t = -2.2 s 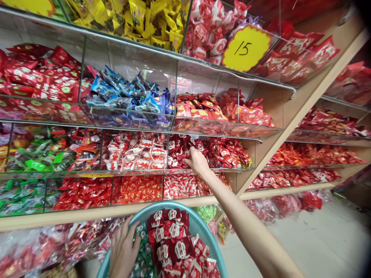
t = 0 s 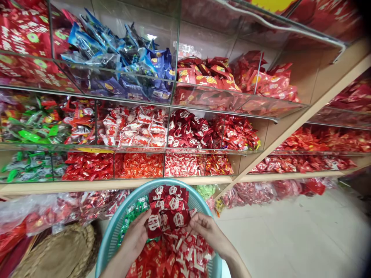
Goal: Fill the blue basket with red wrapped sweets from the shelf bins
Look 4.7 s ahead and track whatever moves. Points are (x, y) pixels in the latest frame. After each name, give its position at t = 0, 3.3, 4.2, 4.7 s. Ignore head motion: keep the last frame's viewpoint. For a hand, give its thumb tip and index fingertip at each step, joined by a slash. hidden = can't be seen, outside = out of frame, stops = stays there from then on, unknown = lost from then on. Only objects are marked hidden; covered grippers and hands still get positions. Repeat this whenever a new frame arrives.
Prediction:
dark red wrapped sweet: hidden (189, 140) (165, 218) (163, 210)
right hand: (192, 221)/(191, 227) (199, 148)/(198, 152) (168, 228)/(171, 232) (187, 213)/(183, 213)

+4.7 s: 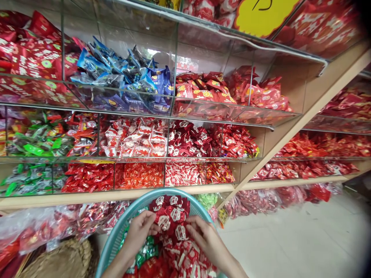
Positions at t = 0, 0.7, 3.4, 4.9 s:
left hand: (159, 214)/(156, 221) (163, 216)/(161, 211) (122, 213)/(120, 206) (128, 215)/(127, 208)
right hand: (189, 226)/(185, 226) (206, 226)/(206, 238) (189, 144)/(189, 144) (202, 125)/(204, 130)

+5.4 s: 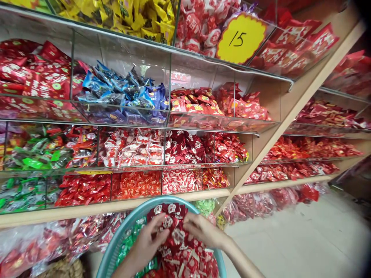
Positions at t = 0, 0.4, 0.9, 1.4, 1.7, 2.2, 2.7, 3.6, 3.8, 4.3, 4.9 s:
dark red wrapped sweet: (177, 225) (175, 245) hidden hidden hidden hidden hidden hidden hidden hidden hidden
dark red wrapped sweet: hidden hidden hidden hidden hidden hidden hidden (193, 144) (194, 143) (186, 165) (167, 201)
left hand: (166, 231)/(166, 216) (183, 248)/(184, 245) (185, 242)/(184, 250) (165, 231)/(178, 219) (163, 228)/(173, 217) (158, 230)/(167, 218) (159, 230)/(167, 218) (159, 235)/(165, 223) (159, 235)/(165, 223) (162, 224)/(165, 219) (153, 199)/(159, 194)
right hand: (184, 223)/(186, 230) (183, 231)/(182, 235) (190, 223)/(186, 227) (188, 225)/(190, 223) (180, 225)/(182, 222) (181, 218)/(182, 211) (195, 157)/(194, 156) (195, 142)/(192, 143) (196, 141)/(194, 142) (198, 166)/(197, 169) (181, 202)/(176, 202)

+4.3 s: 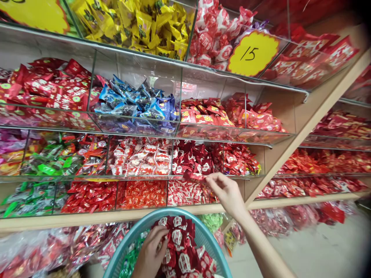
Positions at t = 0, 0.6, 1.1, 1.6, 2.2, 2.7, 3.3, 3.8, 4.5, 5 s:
dark red wrapped sweet: (195, 177) (174, 216) (176, 225) (181, 239) (176, 233) (178, 237) (178, 237) (178, 237) hidden hidden
dark red wrapped sweet: hidden hidden hidden hidden hidden hidden hidden (206, 162) (182, 246) (180, 262)
left hand: (167, 240)/(171, 234) (160, 212)/(165, 206) (169, 221)/(169, 215) (170, 225)/(171, 224) (169, 241)/(171, 246) (170, 246)/(172, 247) (170, 249)/(173, 252) (170, 251)/(173, 254) (183, 248)/(183, 247) (173, 249)/(172, 260)
right hand: (207, 179)/(206, 182) (189, 218)/(184, 218) (189, 221)/(185, 221) (190, 228)/(190, 233) (182, 222)/(183, 220) (210, 163)/(209, 163) (209, 158)/(207, 158) (210, 158)/(209, 151) (185, 246)/(185, 226) (187, 255)/(185, 255)

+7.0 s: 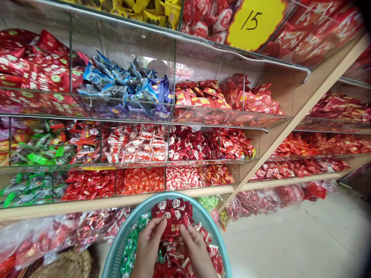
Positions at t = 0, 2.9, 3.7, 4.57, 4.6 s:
red and white wrapped sweet: hidden (150, 160) (172, 188) (142, 135) (143, 135)
left hand: (166, 222)/(166, 219) (138, 169)/(143, 161) (158, 197)/(155, 178) (142, 140)/(136, 129) (143, 140)/(138, 128)
right hand: (181, 225)/(177, 232) (180, 218)/(179, 204) (176, 199)/(188, 172) (199, 148)/(197, 144) (198, 148)/(196, 144)

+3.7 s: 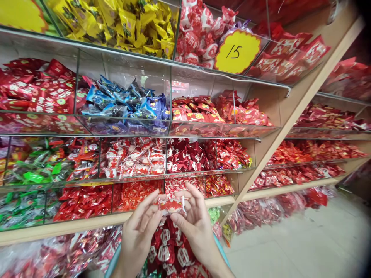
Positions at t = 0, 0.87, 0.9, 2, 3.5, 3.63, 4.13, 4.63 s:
red and white wrapped sweet: (171, 203) (141, 149) (142, 149) hidden hidden hidden hidden hidden
dark red wrapped sweet: hidden hidden hidden (197, 156) (158, 224) (164, 221) (167, 219) hidden
left hand: (157, 213)/(154, 193) (141, 154)/(135, 143) (142, 154)/(137, 143) (149, 193)/(152, 183) (154, 220)/(152, 218) (160, 216)/(159, 215) (164, 214)/(168, 214) (168, 215)/(166, 218)
right hand: (175, 215)/(186, 185) (197, 160)/(195, 156) (196, 159)/(193, 156) (201, 153)/(202, 156) (194, 219)/(194, 212) (194, 222)/(193, 219) (197, 224)/(199, 240) unknown

